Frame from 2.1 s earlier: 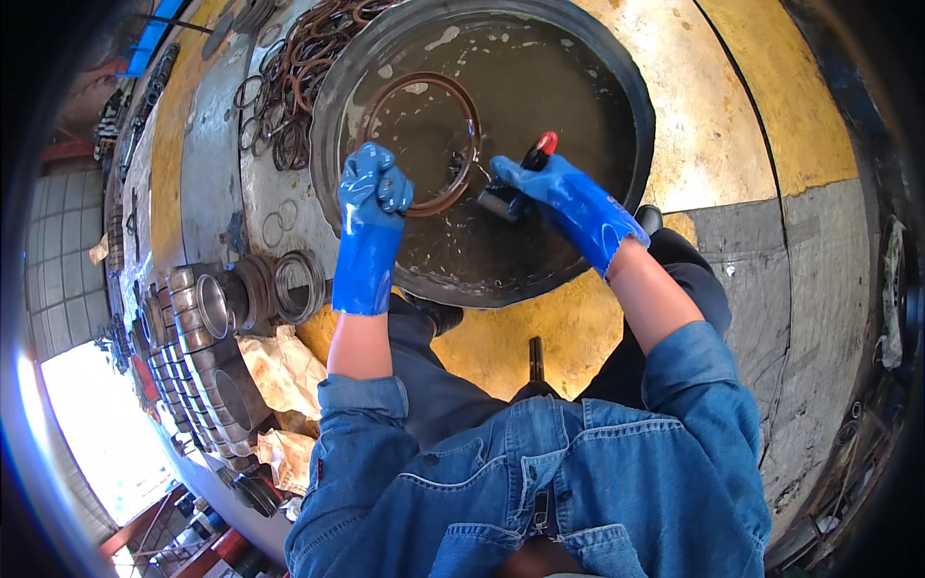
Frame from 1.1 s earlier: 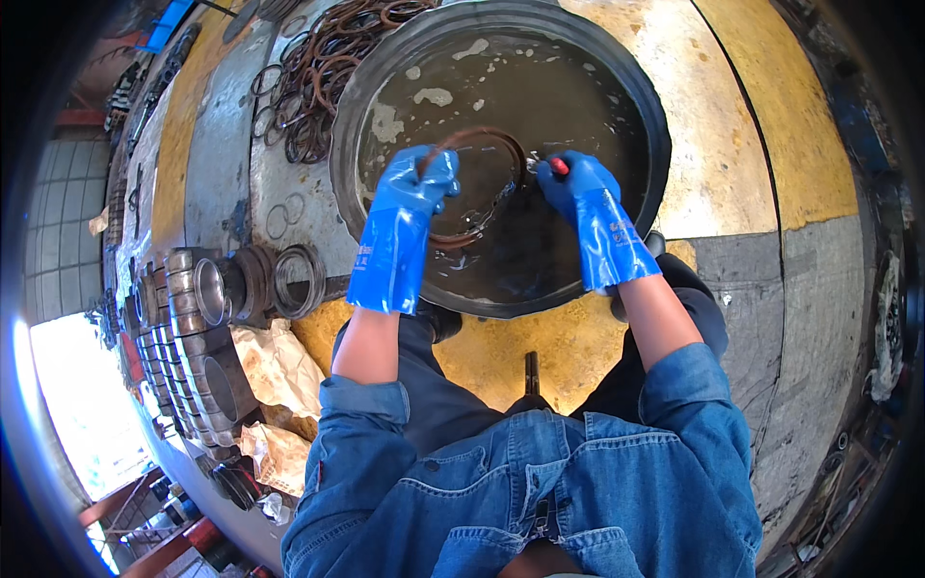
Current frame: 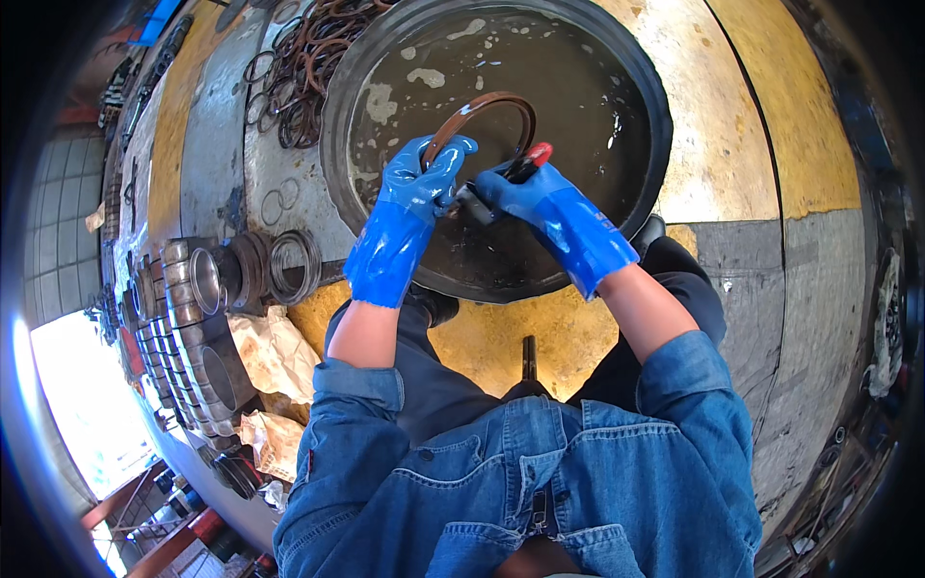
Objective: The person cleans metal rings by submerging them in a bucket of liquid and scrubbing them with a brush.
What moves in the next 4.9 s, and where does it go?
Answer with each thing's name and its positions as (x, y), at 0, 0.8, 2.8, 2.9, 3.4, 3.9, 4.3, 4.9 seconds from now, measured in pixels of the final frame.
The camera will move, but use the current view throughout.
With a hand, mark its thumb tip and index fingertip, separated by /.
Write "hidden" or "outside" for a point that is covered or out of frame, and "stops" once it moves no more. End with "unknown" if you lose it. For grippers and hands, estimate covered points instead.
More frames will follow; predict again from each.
rusty brown metal ring: (478, 152) (484, 163) (449, 119) (466, 144) (443, 150) (471, 148) (458, 168) (475, 174)
black brush with red-tipped handle: (504, 181) (516, 178) (532, 150) (533, 158) (525, 143) (507, 174) (524, 158) (537, 128)
left hand: (459, 150)/(463, 144) (468, 156)/(471, 150) (408, 140)/(385, 117) (439, 144)/(414, 108) (420, 135)/(420, 132) (446, 144)/(451, 140) (429, 149)/(442, 143) (445, 153)/(454, 144)
right hand: (483, 181)/(486, 184) (498, 178)/(499, 180) (505, 156)/(510, 161) (528, 156)/(533, 152) (511, 145)/(511, 137) (490, 169)/(489, 176) (522, 166)/(531, 170) (516, 124)/(517, 118)

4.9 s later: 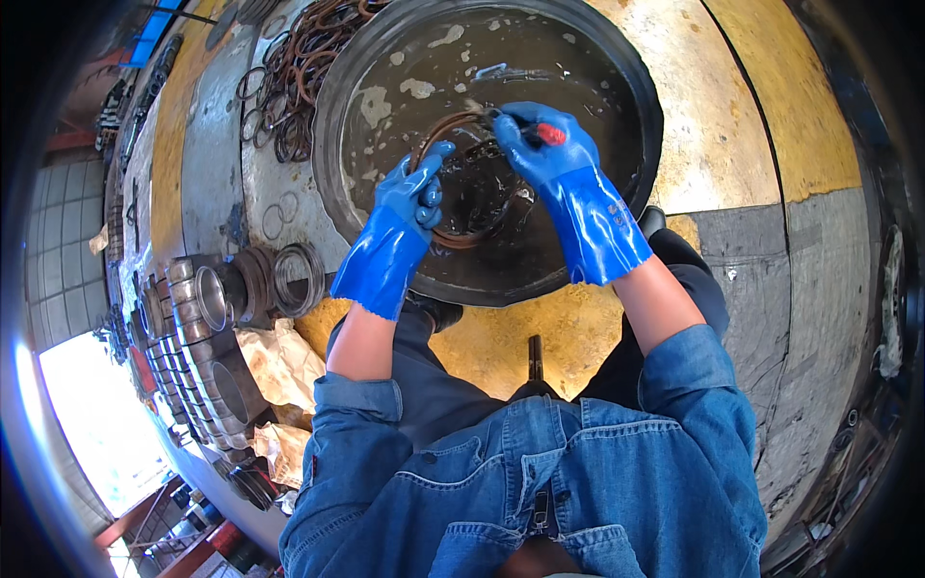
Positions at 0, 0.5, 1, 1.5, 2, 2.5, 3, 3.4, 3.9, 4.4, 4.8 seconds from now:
rusty brown metal ring: (465, 179) (448, 170) (437, 160) (453, 168) (448, 159) (439, 131) (469, 165) (446, 183) (443, 162) (431, 156) (436, 153)
black brush with red-tipped handle: (523, 129) (518, 122) (492, 196) (525, 126) (505, 184) (520, 164) (514, 170) (486, 159) (521, 147) (516, 145) (514, 164)
left hand: (433, 161)/(442, 151) (415, 157)/(426, 144) (414, 153)/(419, 139) (425, 157)/(433, 144) (419, 157)/(427, 141) (386, 149)/(388, 127) (458, 176)/(454, 159) (425, 155)/(428, 151) (420, 152)/(424, 136) (404, 148)/(407, 133) (410, 150)/(413, 131)
right hand: (501, 127)/(503, 120) (500, 122)/(498, 119) (476, 200)/(484, 203) (503, 121)/(500, 113) (494, 180)/(501, 191) (497, 155)/(500, 166) (512, 165)/(516, 149) (471, 158)/(460, 138) (513, 142)/(518, 154) (499, 145)/(499, 153) (502, 161)/(500, 168)

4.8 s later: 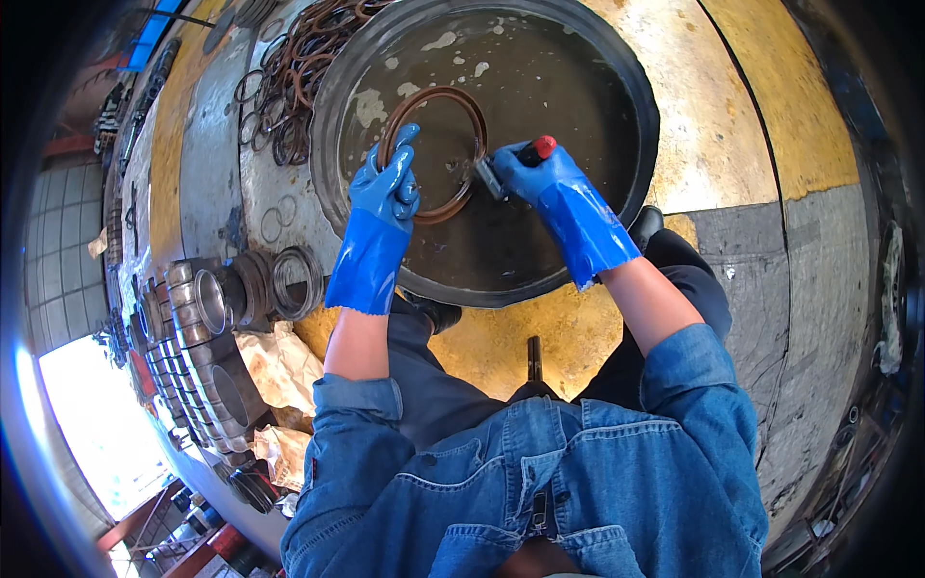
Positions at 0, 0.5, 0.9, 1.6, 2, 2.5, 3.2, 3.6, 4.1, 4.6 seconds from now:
rusty brown metal ring: (432, 155) (433, 147) (447, 152) (438, 169) (426, 150) (453, 156) (459, 160) (479, 181) (477, 201) (473, 192)
black brush with red-tipped handle: (510, 165) (526, 155) (524, 159) (499, 124) (504, 180) (515, 146) (532, 151) (512, 170) (518, 148) (534, 127)
left hand: (406, 152)/(410, 133) (395, 146)/(402, 127) (405, 156)/(392, 129) (402, 152)/(411, 142) (401, 148)/(405, 132) (435, 153)/(439, 139) (458, 163)/(463, 150) (445, 165)/(444, 134) (454, 182)/(458, 174) (444, 179)/(447, 165)
right hand: (499, 162)/(497, 170) (505, 152)/(518, 164) (511, 158)/(518, 153) (490, 126)/(488, 115) (496, 166)/(494, 178) (501, 150)/(501, 144) (523, 148)/(532, 145) (503, 165)/(506, 174) (495, 160)/(494, 166) (502, 130)/(501, 136)

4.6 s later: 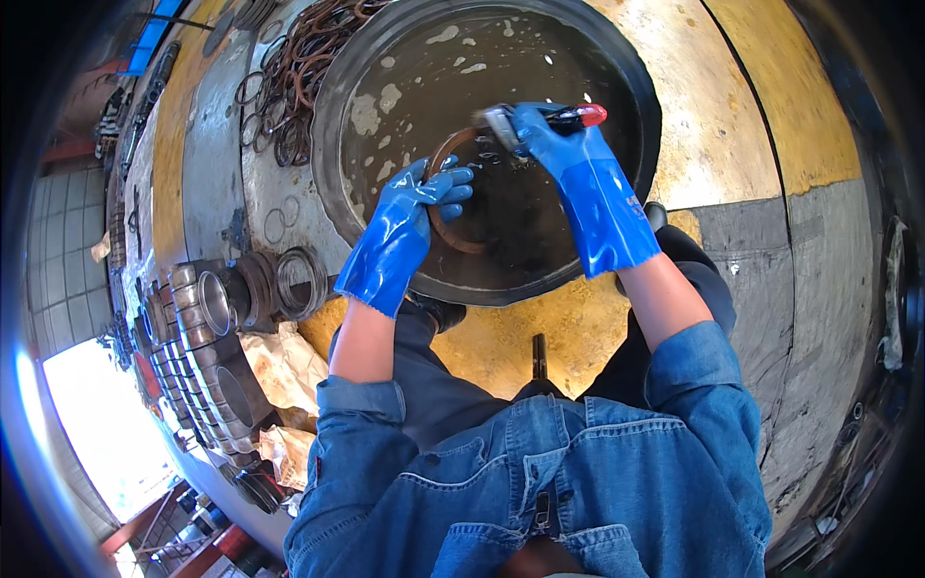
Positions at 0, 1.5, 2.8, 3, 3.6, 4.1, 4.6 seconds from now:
rusty brown metal ring: (477, 189) (463, 174) (460, 173) (467, 166) (429, 152) (459, 185) (449, 154)
black brush with red-tipped handle: (538, 123) (528, 181) (510, 111) (545, 109) (488, 195) (493, 170) (513, 180)
left hand: (447, 177)/(450, 163) (416, 157)/(435, 152) (400, 151)/(434, 148) (405, 152)/(443, 150) (377, 146)/(411, 141) (417, 151)/(450, 161) (417, 154)/(439, 148)
right hand: (505, 126)/(504, 133) (521, 179)/(530, 175) (508, 104)/(500, 96) (537, 101)/(528, 101) (480, 190)/(479, 192) (493, 163)/(466, 150) (499, 178)/(492, 185)

